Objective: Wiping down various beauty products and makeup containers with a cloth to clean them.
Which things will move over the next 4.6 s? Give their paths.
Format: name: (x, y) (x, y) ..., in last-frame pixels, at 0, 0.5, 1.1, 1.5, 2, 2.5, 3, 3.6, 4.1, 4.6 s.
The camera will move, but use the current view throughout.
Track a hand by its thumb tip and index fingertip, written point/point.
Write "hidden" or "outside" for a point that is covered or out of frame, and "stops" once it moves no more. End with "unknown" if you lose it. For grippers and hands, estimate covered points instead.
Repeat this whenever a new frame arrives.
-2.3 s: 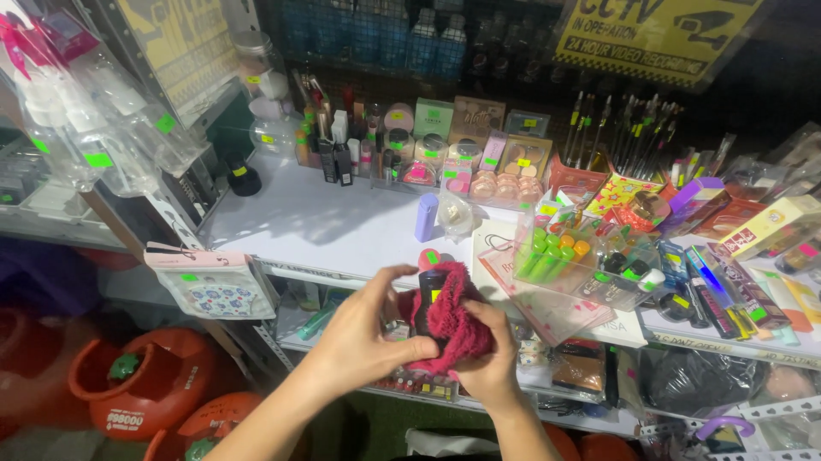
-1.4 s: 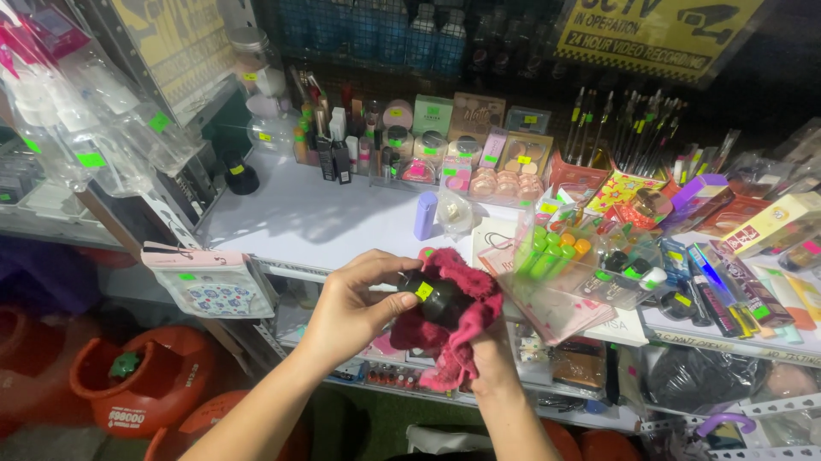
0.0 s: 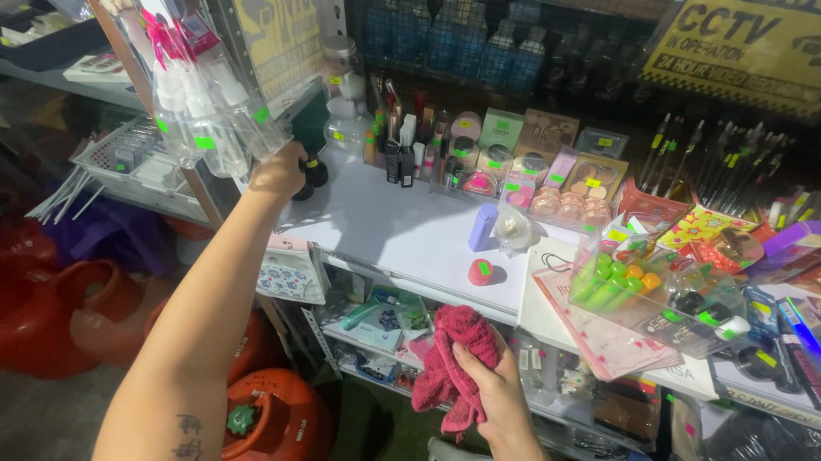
red cloth: (454, 365) (451, 365) (480, 363) (543, 359) (521, 337) (512, 342) (514, 346) (511, 353) (507, 361) (486, 363)
small pink jar: (481, 271) (481, 271) (485, 274) (499, 280) (497, 299) (494, 321) (491, 346) (485, 347) (482, 349) (462, 326)
left hand: (290, 176)/(304, 160) (288, 177)/(296, 153) (464, 288)/(452, 257) (494, 296)/(491, 271) (498, 351)/(497, 318) (486, 369)/(502, 325) (488, 364)/(493, 334) (475, 356)/(482, 333) (469, 361)/(478, 332) (454, 339)/(467, 317)
right hand: (455, 349)/(456, 323) (452, 350)/(452, 325) (501, 356)/(486, 335) (556, 367)/(544, 340) (515, 339)/(518, 321) (500, 356)/(507, 342) (518, 337)/(513, 319) (509, 355)/(514, 331) (500, 359)/(500, 319) (477, 382)/(494, 343)

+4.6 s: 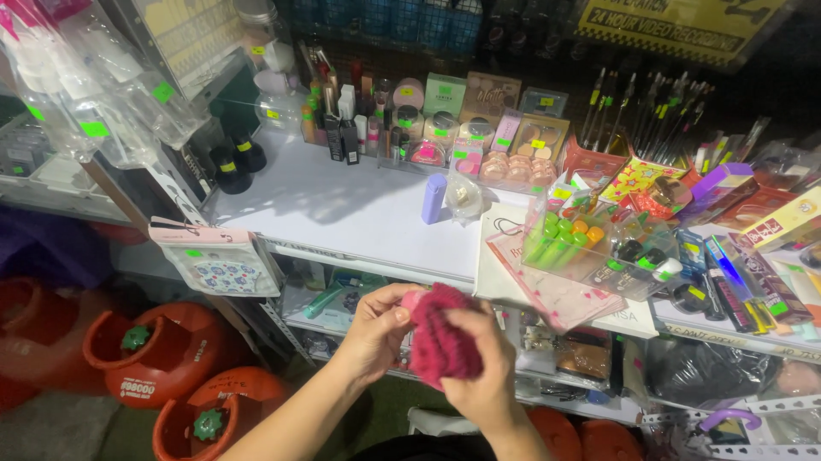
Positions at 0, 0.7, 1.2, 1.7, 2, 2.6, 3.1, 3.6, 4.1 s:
red cloth: (443, 336) (428, 335) (447, 329) (440, 343) (442, 347) (447, 345) (488, 330) (468, 299) (461, 280)
small pink jar: (412, 303) (372, 277) (348, 261) (315, 240) (297, 229) (268, 209) stops
lavender tube: (434, 199) (434, 199) (434, 199) (434, 199) (434, 199) (434, 199) (440, 201) (446, 227) (453, 266)
left hand: (410, 316)/(421, 293) (410, 321)/(403, 321) (342, 257)/(343, 254) (237, 205)/(227, 194) (220, 184)/(221, 183) (264, 210)/(251, 192) (446, 225)/(433, 204) (435, 308)/(461, 269) (439, 330)/(437, 289)
right hand: (436, 355)/(447, 315) (409, 340)/(420, 315) (449, 315)/(449, 301) (439, 331)/(440, 313) (439, 332)/(441, 311) (442, 330)/(443, 311) (478, 325)/(477, 302) (468, 303)/(466, 281) (454, 284)/(465, 254)

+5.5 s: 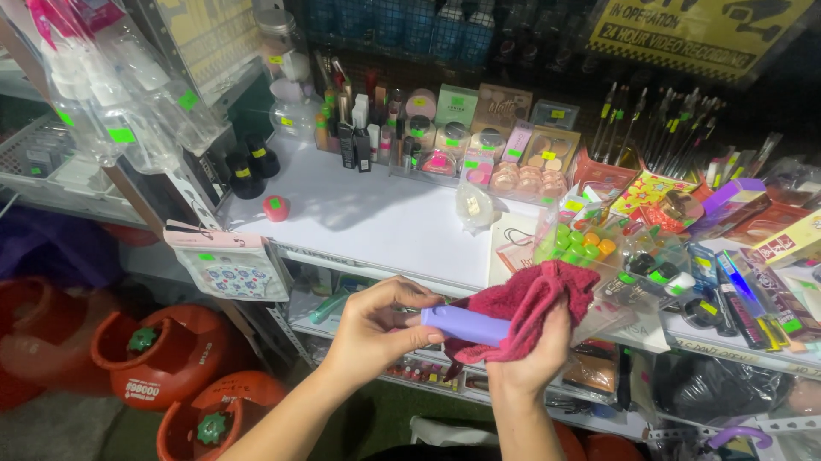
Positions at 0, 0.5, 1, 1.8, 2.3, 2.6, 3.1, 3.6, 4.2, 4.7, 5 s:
red cloth: (529, 310) (508, 310) (487, 299) (459, 319) (458, 321) (455, 325) (450, 330) (442, 331) (439, 332) stops
lavender tube: (464, 325) (457, 329) (472, 330) (434, 304) (359, 241) (273, 159) (249, 191) (234, 211) (232, 216) (221, 190) (221, 190)
left hand: (437, 337)/(430, 310) (439, 344)/(436, 321) (462, 386)/(474, 370) (413, 305)/(405, 268) (365, 253)/(361, 212) (268, 163)/(271, 144) (242, 172)/(241, 167) (219, 158)/(216, 167) (222, 182)/(217, 179) (250, 176)/(247, 168) (271, 219)/(271, 213)
right hand: (557, 301)/(540, 279) (513, 293)/(503, 286) (499, 279)/(487, 304) (490, 299)/(462, 286) (462, 299)/(448, 305) (456, 306)/(446, 313) (449, 316)/(440, 332) (440, 318)/(433, 326) (434, 321)/(428, 333) stops

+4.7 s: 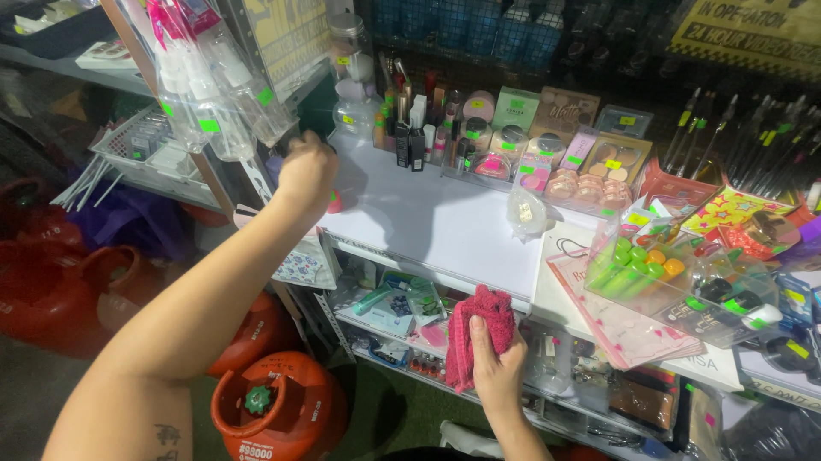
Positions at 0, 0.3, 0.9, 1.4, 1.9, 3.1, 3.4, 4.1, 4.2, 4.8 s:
red cloth: (478, 333) (476, 335) (474, 343) (540, 364) (611, 370) (532, 334) (523, 325) (539, 328) (543, 326) (495, 350)
clear plastic-wrapped bottle: (527, 213) (527, 213) (527, 213) (538, 207) (538, 257) (504, 355) hidden hidden hidden (506, 294)
left hand: (311, 164)/(310, 157) (327, 207)/(327, 200) (341, 199)/(343, 189) (547, 235)/(511, 186) (543, 289)/(528, 208) (536, 383)/(546, 310) (505, 365)/(527, 300) (524, 362)/(536, 354) (525, 371)/(533, 365) (462, 296)/(487, 328)
right hand: (475, 322)/(468, 328) (475, 322)/(468, 335) (494, 331)/(473, 332) (558, 374)/(545, 344) (547, 386)/(557, 349) (524, 346)/(533, 293) (527, 329)/(530, 299) (543, 320)/(527, 327) (551, 316)/(530, 319) (451, 366)/(460, 349)

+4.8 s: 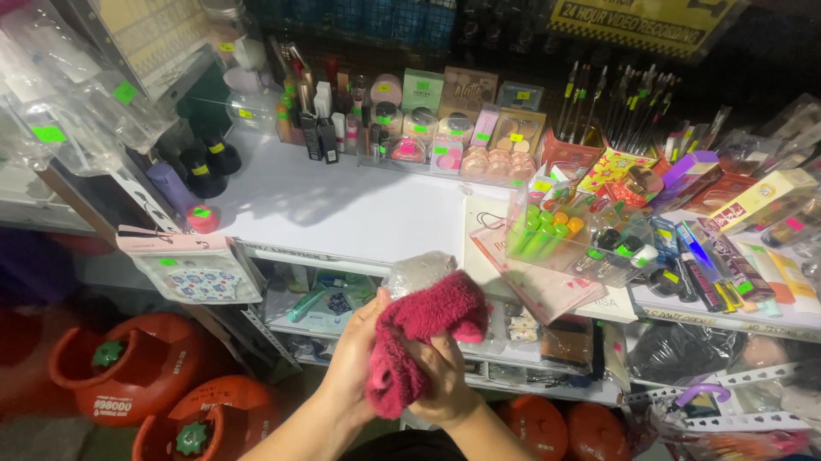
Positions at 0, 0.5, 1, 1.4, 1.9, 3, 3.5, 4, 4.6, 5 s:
red cloth: (421, 336) (453, 308) (418, 349) (424, 335) (443, 324) (437, 326) (431, 328) (415, 334) (413, 338) (452, 341)
clear plastic-wrapped bottle: (421, 279) (414, 296) (402, 303) (402, 304) (279, 144) (236, 123) hidden hidden (242, 132) (242, 132)
left hand: (383, 289)/(411, 315) (382, 300)/(383, 296) (384, 297)/(411, 273) (409, 334)/(408, 279) (281, 149)/(272, 124) (234, 123)/(216, 119) (250, 142)/(224, 130) (251, 133)/(231, 111) (337, 202)/(330, 183) (346, 187)/(327, 162)
right hand: (381, 360)/(386, 342) (441, 320)/(451, 288) (415, 345)/(415, 317) (400, 347)/(423, 328) (438, 320)/(454, 301) (433, 332)/(444, 302) (427, 335)/(435, 307) (408, 333)/(405, 307) (416, 340)/(406, 328) (478, 348)/(459, 333)

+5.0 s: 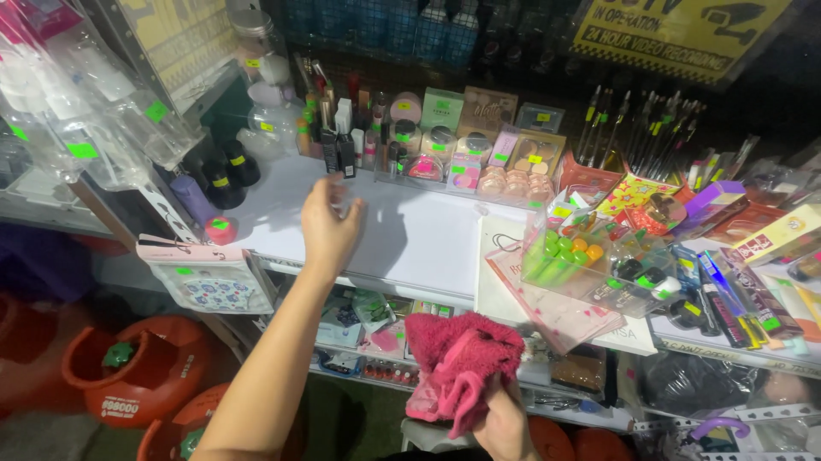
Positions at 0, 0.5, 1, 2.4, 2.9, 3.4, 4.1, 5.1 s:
red cloth: (462, 365) (474, 378) (470, 382) (422, 248) stops
slim black cosmetic box: (330, 152) (326, 148) (322, 153) (390, 271) (458, 329) (467, 338) (463, 356) (478, 365)
left hand: (359, 204)/(342, 178) (333, 162)/(318, 131) (331, 165)/(317, 147) (420, 281)/(379, 263) (474, 354)/(447, 303) (486, 396)/(460, 300) (474, 398)/(474, 350) (466, 393)/(479, 356)
right hand: (488, 374)/(469, 357) (504, 381)/(497, 357) (496, 388)/(486, 367) (430, 269)/(448, 235) (493, 308)/(499, 267) (496, 310)/(504, 287) (476, 373)/(481, 345) (499, 369)/(499, 348)

